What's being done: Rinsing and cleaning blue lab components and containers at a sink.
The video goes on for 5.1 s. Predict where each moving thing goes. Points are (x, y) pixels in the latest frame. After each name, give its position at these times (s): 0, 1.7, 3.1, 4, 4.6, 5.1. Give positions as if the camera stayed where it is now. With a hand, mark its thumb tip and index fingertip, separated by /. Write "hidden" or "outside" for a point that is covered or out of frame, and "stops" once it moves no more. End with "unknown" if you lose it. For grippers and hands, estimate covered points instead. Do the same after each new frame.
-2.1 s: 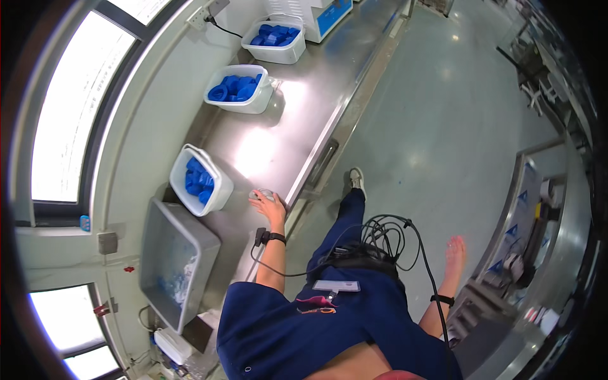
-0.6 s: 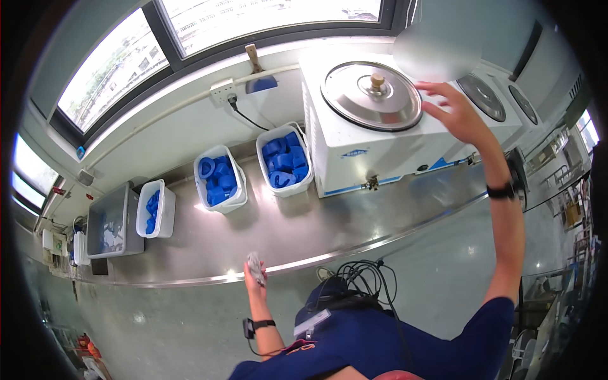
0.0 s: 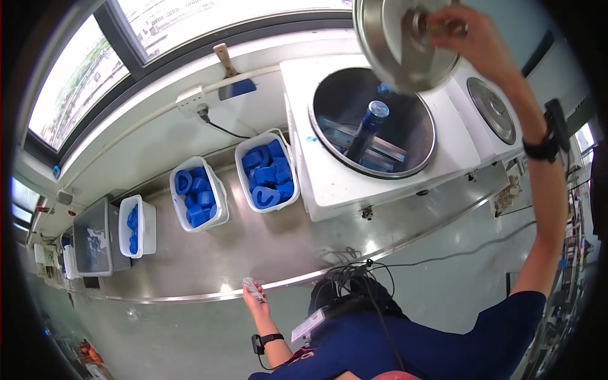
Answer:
crumpled gray-white wipe: (253, 289) (284, 309) hidden (282, 304) hidden hidden
left hand: (244, 287)/(248, 282) (273, 310)/(275, 303) (268, 293)/(270, 287) (265, 296)/(267, 294) (271, 281)/(270, 279) (269, 283)/(267, 282)
right hand: (437, 39)/(430, 23) (406, 60)/(393, 41) (373, 192)/(345, 184) (368, 192)/(338, 181) (360, 205)/(331, 194) (360, 204)/(339, 187)

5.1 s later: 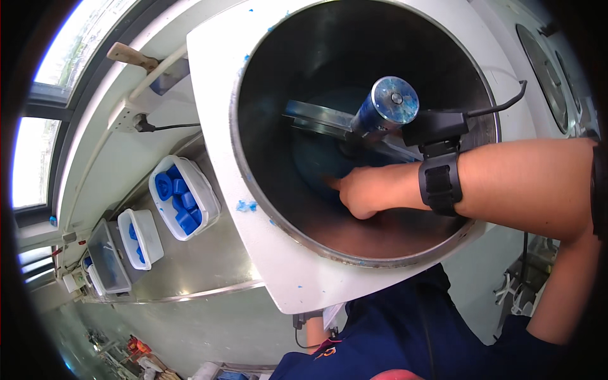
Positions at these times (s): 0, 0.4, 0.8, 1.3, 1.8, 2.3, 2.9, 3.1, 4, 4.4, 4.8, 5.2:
rounded translucent blue sheet with small hole: (316, 166) (316, 166) (316, 166) (314, 160) (314, 158) (322, 163) (316, 208) (316, 228) outside (173, 309) (214, 284) (227, 275)
left hand: (280, 270)/(279, 267) (279, 268)/(277, 265) (277, 269)/(275, 266) (277, 267)/(275, 264) (278, 266)/(275, 263) (281, 266)/(277, 263) (296, 258)/(287, 255) (305, 256)/(293, 254) outside/(234, 270) (184, 312)/(184, 297) (220, 294)/(225, 284) (231, 280)/(235, 273)
right hand: (367, 207)/(339, 175) (353, 202)/(330, 180) (354, 203)/(325, 185) (354, 189)/(325, 178) (360, 192)/(323, 180) (346, 201)/(365, 199) (387, 209)/(374, 195) (426, 192)/(416, 189) unknown

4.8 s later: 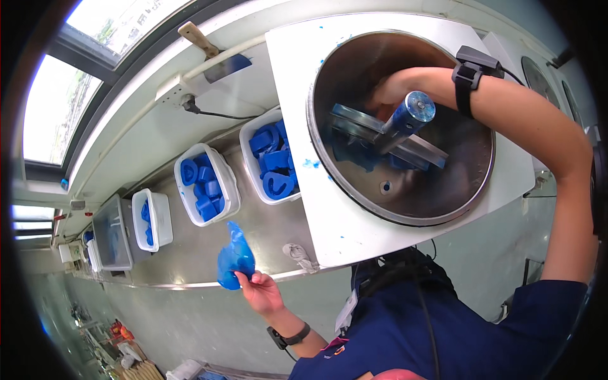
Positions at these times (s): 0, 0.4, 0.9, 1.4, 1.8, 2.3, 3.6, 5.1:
rounded translucent blue sheet with small hole: (236, 259) (251, 253) (242, 254) (242, 259) (230, 250) (379, 181) hidden hidden
ragged translucent blue sheet with large hole: (356, 128) (361, 132) (361, 134) (388, 104) (463, 70) hidden outside outside
left hand: (234, 275)/(242, 265) (247, 264)/(252, 257) (240, 265)/(244, 258) (240, 268)/(243, 263) (217, 264)/(216, 247) (370, 175)/(288, 122) outside outside
right hand: (375, 102)/(376, 106) (383, 126)/(381, 123) (375, 131)/(376, 129) (397, 103)/(396, 94) (437, 19)/(431, 14) unknown

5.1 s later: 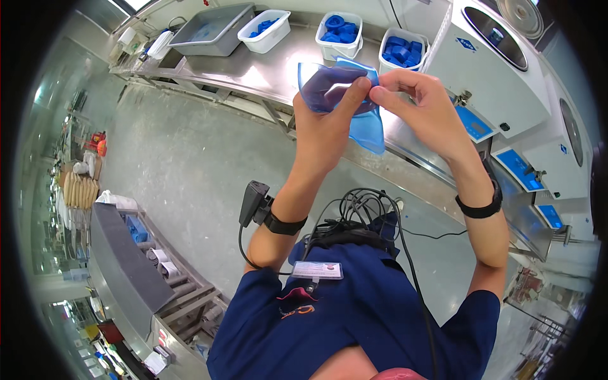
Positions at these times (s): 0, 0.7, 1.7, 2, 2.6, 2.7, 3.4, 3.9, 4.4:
ragged translucent blue sheet with large hole: (347, 100) (367, 101) (370, 111) (363, 91) (419, 59) (432, 50) (444, 39) (429, 31) (420, 28)
left hand: (364, 80)/(363, 74) (367, 75)/(366, 87) (372, 78)/(368, 82) (366, 66)/(361, 76) (431, 62)/(417, 44) (437, 59)/(426, 39) (450, 35)/(443, 29) (440, 36)/(426, 25) (430, 29)/(425, 20)
right hand: (373, 98)/(373, 93) (376, 99)/(379, 96) (382, 92)/(380, 84) (384, 91)/(385, 82) (447, 45)/(442, 43) (457, 40)/(452, 39) (461, 43)/(458, 30) (449, 27)/(442, 18) (438, 32)/(435, 21)

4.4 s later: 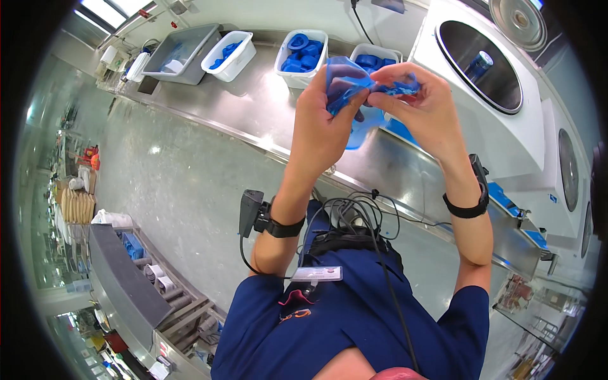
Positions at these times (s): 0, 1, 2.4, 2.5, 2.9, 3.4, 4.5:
small torn blue scrap: hidden (425, 86) (382, 143) (373, 141) (247, 159) (213, 171) hidden
left hand: (366, 93)/(361, 78) (390, 105)/(371, 79) (353, 133)/(353, 119) (342, 134)/(342, 121) (195, 174)/(195, 170) (141, 242)/(142, 238) (110, 236)/(113, 231)
right hand: (377, 98)/(374, 79) (401, 78)/(402, 64) (409, 112)/(385, 109) (397, 109)/(368, 108) (223, 147)/(207, 160) (217, 154)/(213, 164) (164, 166)/(166, 166)

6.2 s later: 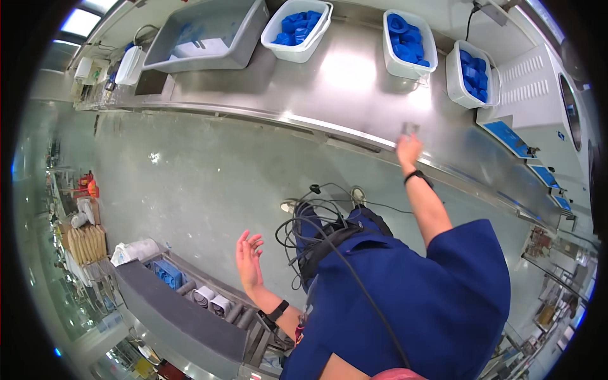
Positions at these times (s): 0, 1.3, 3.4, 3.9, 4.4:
small torn blue scrap: hidden (143, 259) (173, 249) (156, 240) hidden
left hand: (244, 243)/(248, 232) (220, 290)/(222, 285) (154, 317)/(158, 324) (153, 317)/(157, 323) (156, 311)/(157, 319)
right hand: (402, 137)/(412, 133) (149, 189)/(152, 188) (175, 244)/(174, 244) (162, 236)/(163, 234) (107, 253)/(107, 250)

